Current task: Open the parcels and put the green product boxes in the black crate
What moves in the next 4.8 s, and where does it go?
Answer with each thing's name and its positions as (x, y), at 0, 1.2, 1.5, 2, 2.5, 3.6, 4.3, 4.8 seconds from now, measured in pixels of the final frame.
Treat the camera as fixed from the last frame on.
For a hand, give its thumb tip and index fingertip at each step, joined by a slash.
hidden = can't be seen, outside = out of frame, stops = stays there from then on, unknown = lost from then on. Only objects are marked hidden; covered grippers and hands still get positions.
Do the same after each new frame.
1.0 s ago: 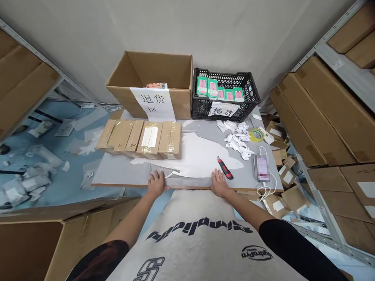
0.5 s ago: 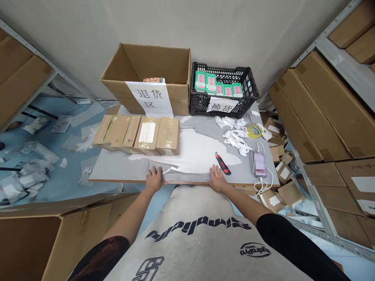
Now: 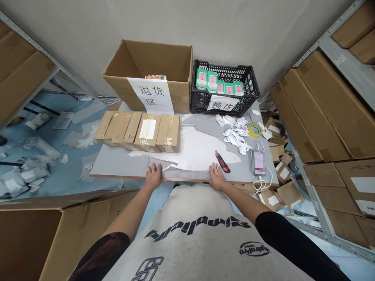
small taped cardboard parcel: (168, 133) (170, 130) (179, 133) (198, 149) (197, 137) (195, 149) (200, 142) (198, 150)
left hand: (165, 179)/(159, 164) (167, 140)/(162, 131) (175, 139)/(169, 130) (193, 140)/(185, 134) (194, 138)/(181, 122) (192, 147)/(189, 139) (193, 142)/(190, 137) (187, 152)/(187, 148)

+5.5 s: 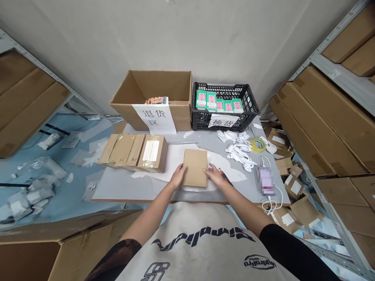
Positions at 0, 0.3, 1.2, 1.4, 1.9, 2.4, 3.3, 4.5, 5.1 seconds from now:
small taped cardboard parcel: (195, 168) (195, 168) (199, 170) (197, 172) (196, 167) (199, 166) (203, 173) (204, 171) (206, 170)
red and black utility knife: (224, 176) (224, 176) (224, 176) (224, 176) (224, 176) (226, 180) (200, 172) (202, 175) (215, 185)
left hand: (185, 166)/(184, 164) (187, 168)/(185, 164) (186, 169)/(188, 168) (189, 171)/(187, 170) (187, 167)/(189, 166) (201, 185)/(201, 170) (197, 181)/(199, 168) (201, 182)/(200, 170) (201, 181)/(200, 170)
right hand: (204, 169)/(208, 163) (206, 169)/(205, 163) (201, 181)/(196, 175) (207, 174)/(206, 167) (199, 181)/(196, 171) (224, 183)/(227, 179) (210, 170)/(206, 161) (210, 177)/(205, 165) (219, 186)/(213, 174)

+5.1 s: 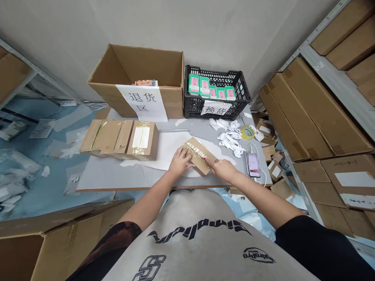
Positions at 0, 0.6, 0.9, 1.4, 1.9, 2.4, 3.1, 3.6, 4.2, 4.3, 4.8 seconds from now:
small taped cardboard parcel: (199, 156) (201, 157) (200, 156) (199, 157) (188, 159) (176, 159) stops
red and black utility knife: (211, 165) (223, 170) (225, 170) (225, 172) (223, 167) (208, 164) (208, 168) (210, 168) (208, 165) (211, 164) (208, 158)
left hand: (194, 166)/(193, 156) (193, 166)/(192, 156) (201, 169)/(207, 159) (201, 169)/(203, 162) (195, 171)/(199, 160) (193, 169)/(189, 155) (193, 170)/(191, 159) (193, 170)/(190, 159) (192, 168)/(190, 157) (192, 167)/(189, 158) (187, 156)/(187, 152)
right hand: (212, 170)/(206, 159) (225, 177)/(217, 166) (226, 176)/(218, 166) (229, 177)/(220, 167) (226, 173)/(218, 162) (210, 168)/(205, 158) (208, 171)/(203, 161) (209, 170)/(205, 161) (208, 170)/(204, 160) (210, 169)/(206, 158) (204, 161)/(206, 152)

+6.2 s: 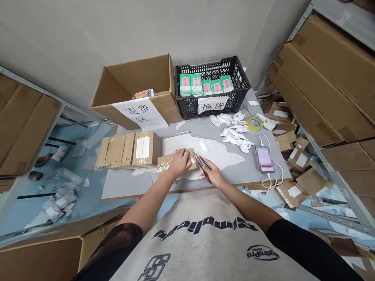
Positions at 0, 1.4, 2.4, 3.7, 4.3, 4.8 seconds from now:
red and black utility knife: (203, 165) (203, 167) (204, 166) (203, 166) (206, 166) (199, 157)
left hand: (189, 159)/(190, 154) (192, 158)/(191, 152) (191, 157)/(191, 153) (191, 157)/(191, 154) (190, 157)/(190, 152) (177, 155)/(171, 148)
right hand: (202, 166)/(201, 158) (203, 166)/(202, 158) (204, 165)/(203, 157) (201, 165)/(200, 158) (204, 166)/(204, 158) (191, 165)/(198, 158)

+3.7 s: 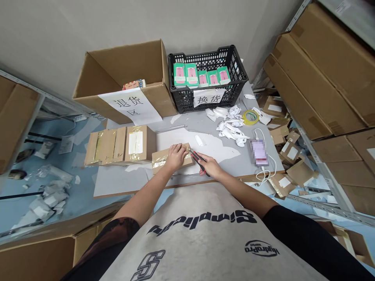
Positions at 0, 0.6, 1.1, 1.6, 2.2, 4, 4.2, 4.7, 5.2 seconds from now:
small taped cardboard parcel: (172, 158) (173, 157) (177, 157) (176, 153) stops
red and black utility knife: (199, 161) (202, 161) (195, 152) (196, 142) (205, 155) (206, 153) (209, 160) (198, 164) (203, 165)
left hand: (187, 152)/(187, 149) (186, 152)/(186, 147) (172, 150)/(166, 143) unknown
right hand: (198, 160)/(196, 153) (201, 161)/(200, 153) (187, 160)/(194, 153) (189, 154)/(196, 143) (203, 159)/(202, 155) (205, 157)/(206, 155) (209, 164)/(207, 159) (200, 170)/(199, 162) (206, 171)/(204, 162)

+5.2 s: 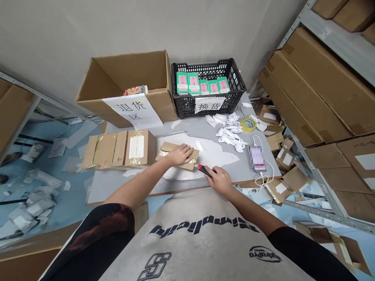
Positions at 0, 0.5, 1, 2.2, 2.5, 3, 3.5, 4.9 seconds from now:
small taped cardboard parcel: (178, 156) (178, 159) (178, 159) (178, 160) (178, 159) (178, 160) (180, 161) (179, 166)
red and black utility knife: (204, 170) (206, 166) (206, 167) (210, 159) (213, 153) (208, 163) (206, 162) (211, 159)
left hand: (191, 158)/(194, 150) (193, 157)/(194, 150) (194, 161)/(194, 151) (193, 160)/(195, 151) (194, 158)/(194, 150) (195, 156)/(193, 149) (195, 156)/(194, 149) (178, 160)/(179, 154)
right hand: (207, 176)/(205, 167) (209, 171)/(207, 163) (208, 172)/(207, 164) (213, 162)/(210, 155) (214, 157)/(213, 150) (209, 168)/(207, 160) (207, 168)/(207, 159) (189, 167)/(188, 164)

